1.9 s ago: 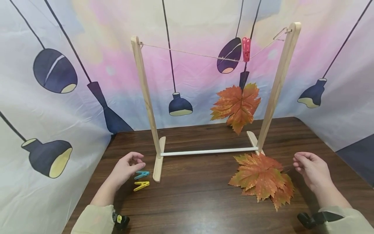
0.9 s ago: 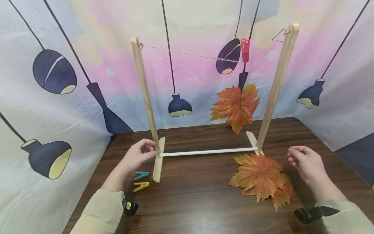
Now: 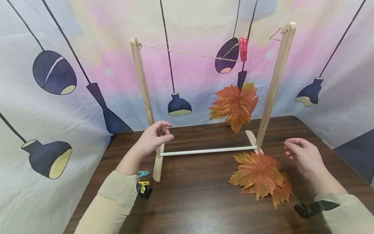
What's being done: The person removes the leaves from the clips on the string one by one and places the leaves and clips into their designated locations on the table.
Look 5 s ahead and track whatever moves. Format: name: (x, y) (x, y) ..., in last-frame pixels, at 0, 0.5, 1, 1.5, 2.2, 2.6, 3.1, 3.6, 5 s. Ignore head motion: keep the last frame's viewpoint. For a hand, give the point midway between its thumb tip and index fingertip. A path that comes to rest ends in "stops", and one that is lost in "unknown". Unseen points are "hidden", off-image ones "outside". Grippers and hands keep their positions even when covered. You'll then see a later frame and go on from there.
left hand: (168, 131) (172, 117) (174, 107) (181, 99) (186, 90) (189, 81) (197, 69) (202, 61) (215, 48)
right hand: (282, 142) (279, 139) (275, 132) (270, 122) (267, 111) (267, 102) (262, 95) (257, 89) (241, 77)

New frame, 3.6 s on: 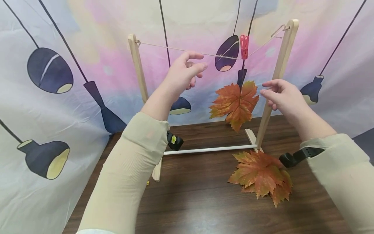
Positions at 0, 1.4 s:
left hand: (202, 59) (216, 46)
right hand: (258, 88) (242, 75)

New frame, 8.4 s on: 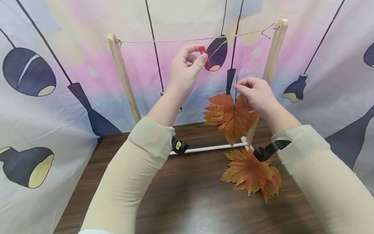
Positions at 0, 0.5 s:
red clothespin: (205, 58) (202, 73)
left hand: (202, 51) (199, 66)

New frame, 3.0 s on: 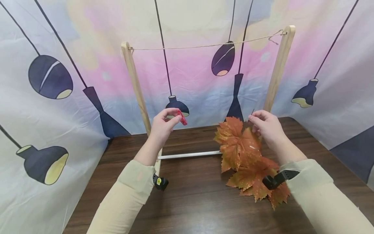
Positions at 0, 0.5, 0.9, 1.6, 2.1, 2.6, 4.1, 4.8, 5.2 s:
red clothespin: (181, 117) (178, 123) (172, 128) (165, 140) (164, 147) (159, 153) (149, 174) (142, 182) (140, 188)
orange maple leaf: (238, 143) (240, 147) (242, 150) (243, 153) (244, 156) (246, 160) (248, 168) stops
left hand: (175, 114) (171, 120) (166, 125) (157, 137) (155, 144) (151, 150) (137, 174) (129, 182) (128, 188)
right hand: (245, 118) (247, 120) (249, 122) (251, 125) (253, 128) (255, 132) (256, 138) stops

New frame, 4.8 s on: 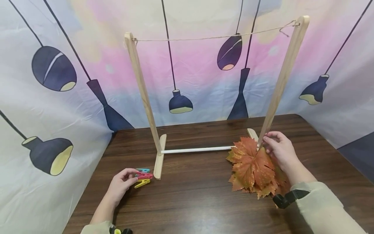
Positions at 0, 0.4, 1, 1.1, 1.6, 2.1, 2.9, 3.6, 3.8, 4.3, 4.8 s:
red clothespin: (145, 176) (143, 182) (142, 190) (142, 190) (145, 191) stops
orange maple leaf: (252, 166) (253, 167) (252, 167) (252, 167) (253, 167) (253, 167) (254, 170) (255, 171) stops
left hand: (132, 176) (131, 182) (131, 189) (131, 190) (133, 193) (132, 196) (130, 193) (127, 185) (126, 183) (125, 179) (125, 178)
right hand: (261, 136) (262, 137) (262, 138) (262, 138) (264, 138) (264, 139) (269, 144) (270, 148) (270, 149) (272, 151) (273, 152)

